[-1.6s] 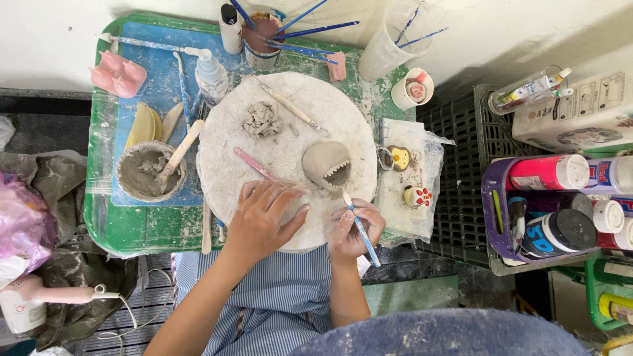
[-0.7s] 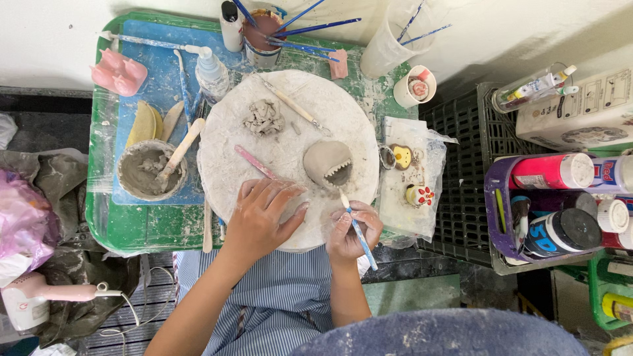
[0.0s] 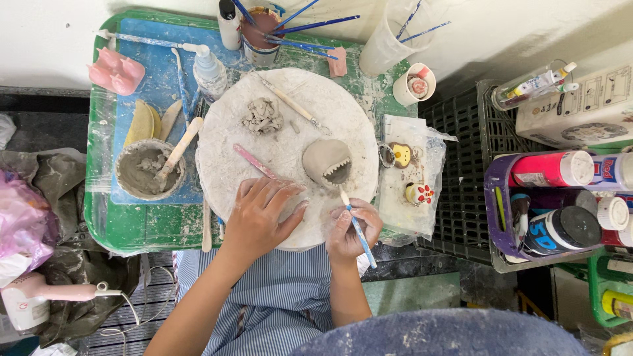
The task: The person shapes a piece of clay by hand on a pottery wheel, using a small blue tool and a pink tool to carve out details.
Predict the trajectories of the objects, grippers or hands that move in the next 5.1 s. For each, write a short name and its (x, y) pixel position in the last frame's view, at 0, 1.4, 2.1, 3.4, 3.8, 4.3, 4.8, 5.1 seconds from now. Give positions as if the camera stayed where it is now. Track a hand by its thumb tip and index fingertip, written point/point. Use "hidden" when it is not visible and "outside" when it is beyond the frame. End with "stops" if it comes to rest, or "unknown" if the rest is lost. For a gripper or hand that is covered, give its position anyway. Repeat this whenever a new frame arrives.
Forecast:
blue tool with white tip: (359, 231) (383, 233) (374, 239) (336, 260) (320, 235) (322, 236) (336, 234) (337, 239)
round white pottery wheel: (287, 158) (288, 161) (296, 172) (285, 191) (289, 190) (289, 190) (292, 179) (291, 169)
clay shark head with teeth: (326, 162) (326, 162) (326, 162) (326, 162) (326, 162) (326, 162) (306, 176) (315, 175)
left hand: (302, 207)/(298, 188) (293, 200)/(286, 182) (264, 241)/(261, 233) (271, 266)/(262, 245) (290, 226)/(284, 202) (297, 218)/(295, 204) (288, 222)/(299, 198) (308, 229)/(311, 191)
right hand: (346, 213)/(359, 210) (372, 216)/(381, 213) (367, 209)/(366, 204) (328, 236)/(336, 227) (308, 219)/(319, 218) (312, 221)/(321, 219) (324, 214)/(335, 212) (326, 220)/(336, 219)

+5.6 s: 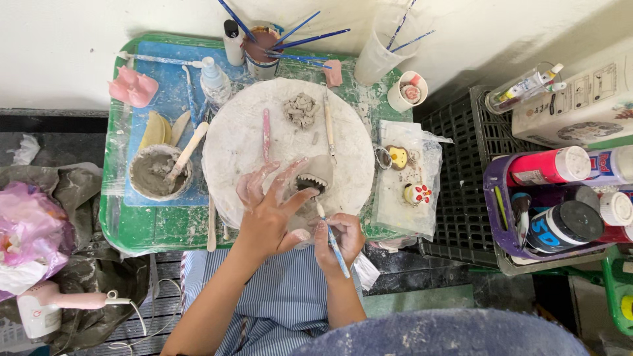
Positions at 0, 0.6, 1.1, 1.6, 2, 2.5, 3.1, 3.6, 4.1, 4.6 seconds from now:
left hand: (312, 236)/(312, 190) (308, 237)/(310, 193) (306, 237)/(308, 193) (305, 237)/(306, 193) (305, 236)/(306, 192) (306, 239)/(306, 194) (304, 240)/(305, 194) stops

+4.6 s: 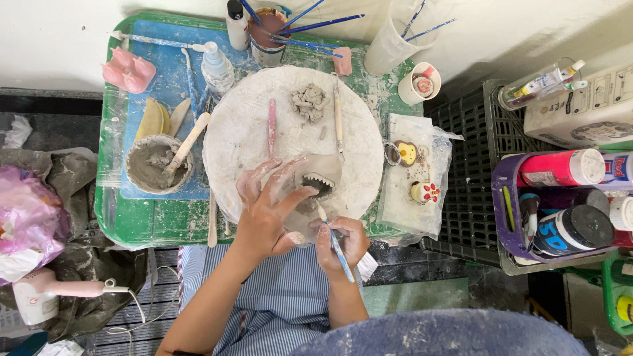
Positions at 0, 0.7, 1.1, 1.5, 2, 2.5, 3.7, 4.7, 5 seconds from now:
blue tool with white tip: (336, 245) (351, 243) (344, 242) stops
right hand: (323, 226)/(334, 223) (338, 225)/(351, 222) (332, 224)/(343, 221) (330, 223)/(342, 220) (332, 223)/(343, 221) (332, 223)/(342, 220) (333, 224)/(344, 220) (334, 225)/(346, 220) (329, 222)/(339, 218)

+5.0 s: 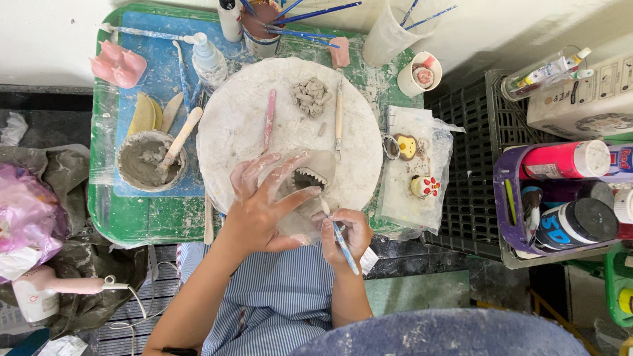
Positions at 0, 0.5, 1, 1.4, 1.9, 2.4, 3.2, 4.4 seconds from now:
blue tool with white tip: (340, 237) (341, 239) (338, 230) (326, 227) (352, 227) (345, 228) (346, 116) (338, 173)
pink carving tool: (269, 118) (269, 118) (269, 118) (269, 118) (269, 118) (269, 118) (269, 118) (316, 189)
left hand: (312, 244)/(312, 192) (310, 247)/(312, 193) (300, 246)/(302, 186) (300, 244)/(302, 187) (297, 243)/(302, 186) (295, 215)/(291, 192) (262, 198)/(256, 178) (277, 231)/(269, 233)
right hand: (327, 219)/(337, 214) (328, 222)/(338, 218) (325, 211)/(332, 207) (326, 206)/(323, 203) (341, 210)/(361, 203) (336, 203)/(351, 195) (337, 92)/(346, 84) (344, 238)/(332, 214)

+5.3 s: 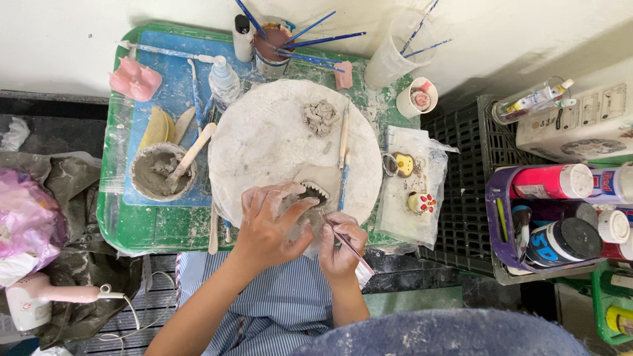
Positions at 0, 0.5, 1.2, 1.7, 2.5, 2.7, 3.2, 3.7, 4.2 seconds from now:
pink carving tool: (348, 245) (348, 245) (363, 256) (373, 242) (354, 114) (376, 106) (356, 148) (355, 153) (355, 153)
left hand: (306, 224)/(309, 199) (308, 227)/(312, 202) (310, 228)/(311, 202) (310, 223)/(307, 203) (330, 123)/(334, 109) (328, 117)/(330, 108) (323, 120)/(326, 96) (323, 125)/(321, 99) (324, 126)/(322, 101)
right hand: (327, 227)/(341, 227) (327, 225)/(339, 224) (336, 230)/(351, 232) (349, 226)/(361, 225) (339, 119)/(344, 113) (355, 109)/(357, 104) (357, 150)/(361, 139) (336, 117)/(339, 107) (368, 147)/(377, 147)

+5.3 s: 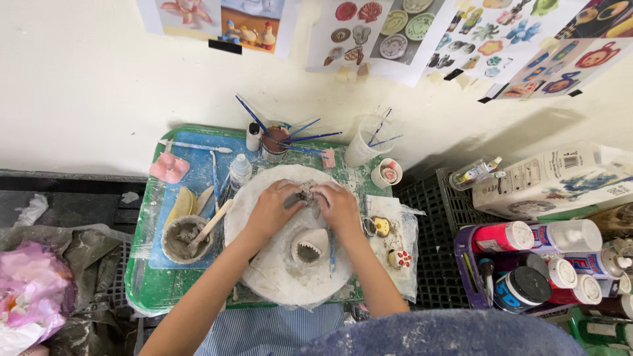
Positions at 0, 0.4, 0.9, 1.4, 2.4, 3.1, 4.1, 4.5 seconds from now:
small pinch of grey clay: hidden hidden hidden (275, 221) (284, 319) (278, 345) (285, 350) outside
left hand: (301, 204)/(299, 190) (299, 203)/(301, 186) (300, 196)/(300, 190) (273, 227)/(277, 220) (276, 328)/(278, 317) outside/(272, 347) outside outside
right hand: (314, 197)/(313, 189) (329, 195)/(329, 186) (316, 198)/(315, 192) (342, 215)/(343, 205) (288, 317)/(291, 312) (290, 344)/(292, 341) (296, 342)/(300, 331) (289, 350)/(291, 344)

